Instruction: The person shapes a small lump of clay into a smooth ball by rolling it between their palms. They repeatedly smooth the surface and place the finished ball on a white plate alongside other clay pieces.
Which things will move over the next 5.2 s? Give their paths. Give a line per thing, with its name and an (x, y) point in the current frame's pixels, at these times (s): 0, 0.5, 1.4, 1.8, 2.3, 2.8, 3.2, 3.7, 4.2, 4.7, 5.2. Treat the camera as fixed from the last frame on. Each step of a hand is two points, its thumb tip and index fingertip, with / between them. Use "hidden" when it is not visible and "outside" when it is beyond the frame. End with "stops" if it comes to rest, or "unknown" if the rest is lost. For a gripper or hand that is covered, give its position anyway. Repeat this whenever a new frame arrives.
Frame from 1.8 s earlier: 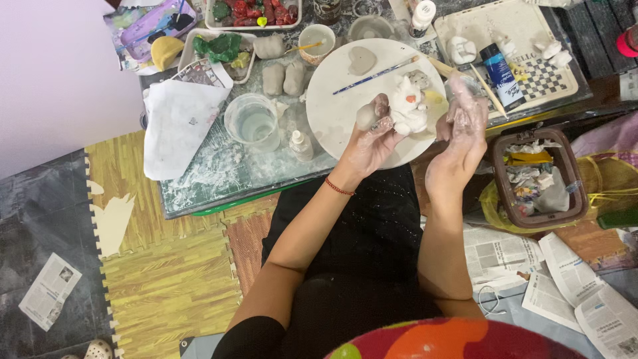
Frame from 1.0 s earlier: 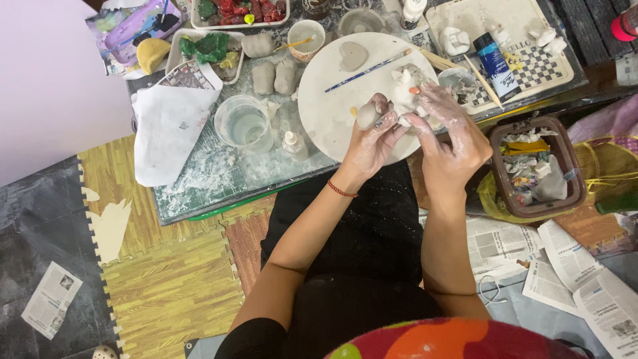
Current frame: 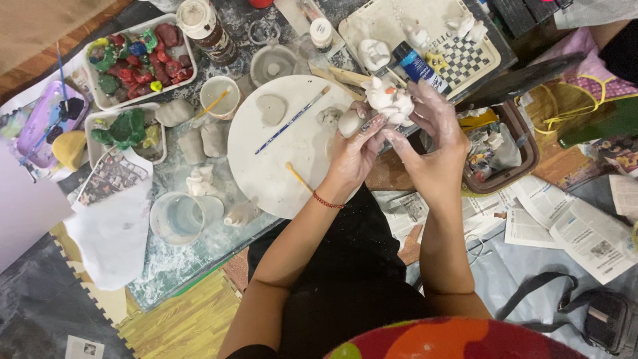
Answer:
white clay figurine with orange spot: (389, 101) (391, 82) (420, 9) (413, 3) (405, 6) (408, 2) stops
gray clay ball: (349, 123) (358, 109) (338, 52) (330, 56) (330, 57) (314, 62) (332, 106) (287, 129) (288, 139) (281, 162) (277, 176)
left hand: (377, 123)/(364, 116) (382, 106)/(379, 94) (338, 42)/(348, 35) (331, 44)/(340, 41) (333, 47)/(340, 47) (297, 49)/(320, 57) (335, 110)/(332, 77) (246, 96)/(267, 49) (253, 126)/(258, 69) (225, 158)/(238, 93) (211, 180)/(212, 115)
right hand: (387, 133)/(423, 86) (389, 105)/(406, 69) (408, 19)/(426, 4) (406, 4)/(418, 0) (402, 1)/outside outside (355, 98)/(352, 84) (289, 143)/(284, 88) (309, 151)/(286, 99) (282, 181)/(283, 114) (272, 176)/(274, 113)

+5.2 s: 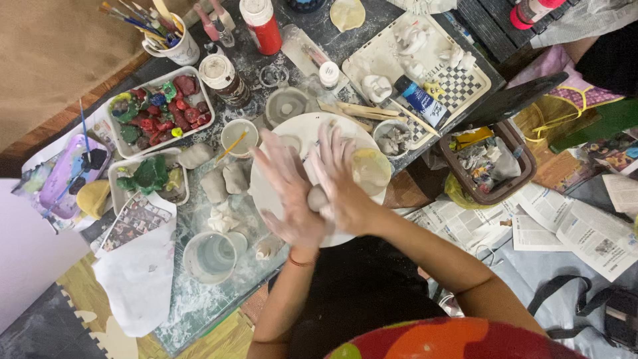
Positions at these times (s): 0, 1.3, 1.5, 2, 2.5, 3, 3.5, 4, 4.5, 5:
gray clay ball: (318, 198) (383, 300) (366, 309) (386, 356) (394, 342) (382, 300) (358, 268) outside (365, 348) (363, 357)
left hand: (262, 207)/(252, 147) (359, 351)/(344, 264) (336, 351)/(317, 271) outside/(348, 294) outside/(365, 307) (370, 271)/(368, 233) (337, 249)/(348, 232) (366, 357)/(342, 287) (313, 351)/(312, 274) outside/(305, 318)
right hand: (314, 199)/(311, 141) (425, 270)/(424, 203) (395, 278)/(387, 217) (423, 354)/(429, 280) (446, 316)/(457, 243) (405, 313)/(382, 259) (464, 235)/(459, 178) outside/(387, 289) (374, 328)/(417, 296) (384, 317)/(425, 278)

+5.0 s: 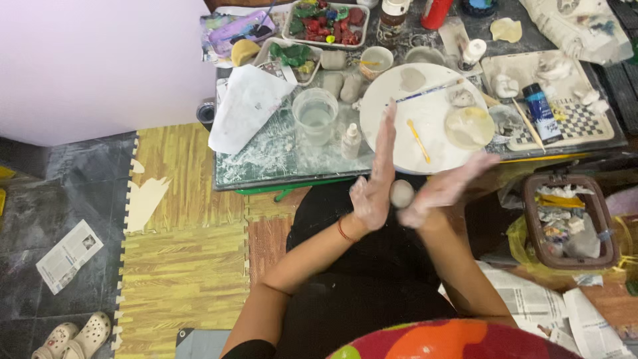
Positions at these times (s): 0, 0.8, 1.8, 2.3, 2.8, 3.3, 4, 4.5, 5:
gray clay ball: (401, 193) (392, 194) (403, 189) (405, 176) (405, 173) (414, 181) (421, 190) (417, 207) (390, 171)
left hand: (370, 181)/(386, 115) (359, 167)/(377, 108) (365, 164)/(386, 103) (373, 149)/(399, 93) (397, 142)/(423, 124) (397, 153)/(432, 137) (404, 193)/(437, 184) (402, 194)/(436, 199) (377, 154)/(407, 166)
right hand: (433, 178)/(489, 152) (432, 217)/(485, 187) (440, 201)/(495, 164) (460, 139)/(502, 93) (439, 157)/(441, 120) (395, 188)/(409, 163) (401, 199)/(424, 175) (401, 221)/(417, 189) (454, 143)/(452, 135)

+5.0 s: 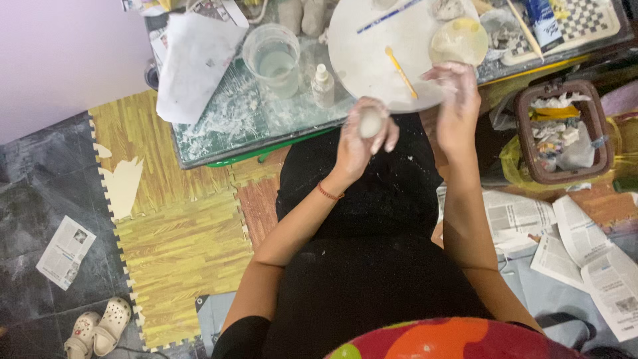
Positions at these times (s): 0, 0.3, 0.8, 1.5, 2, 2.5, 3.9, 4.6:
gray clay ball: (370, 123) (357, 152) (383, 142) (384, 158) (385, 157) (389, 152) (377, 136) (392, 149)
yellow sculpting tool: (402, 73) (395, 62) (444, 115) (433, 166) (445, 161) (436, 158) (412, 76) (412, 76)
left hand: (352, 105)/(389, 114) (336, 131)/(372, 145) (367, 110)/(403, 127) (372, 119)/(398, 150) (376, 119)/(399, 151) (379, 111)/(399, 148) (375, 117)/(393, 88) (371, 143)/(354, 47)
right hand: (442, 78)/(439, 68) (400, 73)/(413, 67) (469, 126)/(465, 123) (468, 163)/(473, 154) (473, 152)/(479, 143) (457, 154)/(463, 141) (410, 83)/(415, 50) (412, 147)/(452, 60)

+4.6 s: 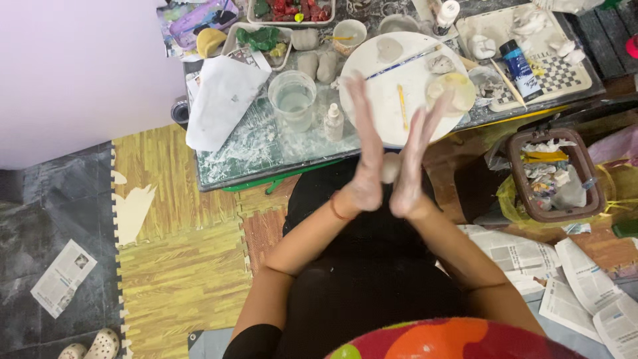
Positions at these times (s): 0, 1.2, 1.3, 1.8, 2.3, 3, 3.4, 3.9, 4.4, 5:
gray clay ball: (391, 168) (408, 201) (405, 207) (413, 208) (410, 194) (403, 200) (396, 170) (398, 143) (369, 139) hidden
left hand: (373, 159)/(361, 89) (415, 217)/(447, 164) (418, 169)/(434, 121) (430, 224)/(467, 194) (394, 207)/(413, 123) (407, 197)/(397, 107) (380, 141)/(379, 93) (362, 124)/(393, 73) (344, 109)/(375, 71) (339, 118)/(373, 84)
right hand: (407, 166)/(436, 101) (510, 184)/(473, 132) (406, 211)/(395, 136) (408, 201)/(404, 143) (427, 194)/(461, 108) (421, 193)/(441, 116) (411, 146)/(449, 88) (423, 100)/(475, 46) (396, 103)/(406, 54) (354, 145)/(340, 103)

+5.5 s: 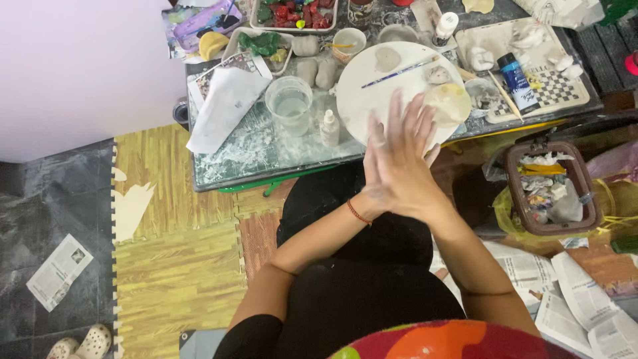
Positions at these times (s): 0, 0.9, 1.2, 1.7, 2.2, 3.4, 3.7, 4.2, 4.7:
gray clay ball: hidden (472, 173) (455, 170) (431, 166) (411, 162) (417, 164) (407, 160) (412, 169) (410, 172)
left hand: (370, 126)/(414, 91) (369, 123)/(386, 96) (394, 135)/(416, 113) (371, 119)/(407, 102) (402, 123)/(421, 107) (387, 126)/(431, 110) (395, 128)/(425, 101) (397, 153)/(418, 97) (384, 161)/(405, 95)
right hand: (362, 155)/(394, 92) (507, 142)/(461, 84) (377, 149)/(406, 92) (377, 143)/(392, 90) (439, 154)/(424, 92) (399, 177)/(414, 142) (398, 185)/(420, 131) (444, 168)/(452, 105) (435, 174)/(434, 111)

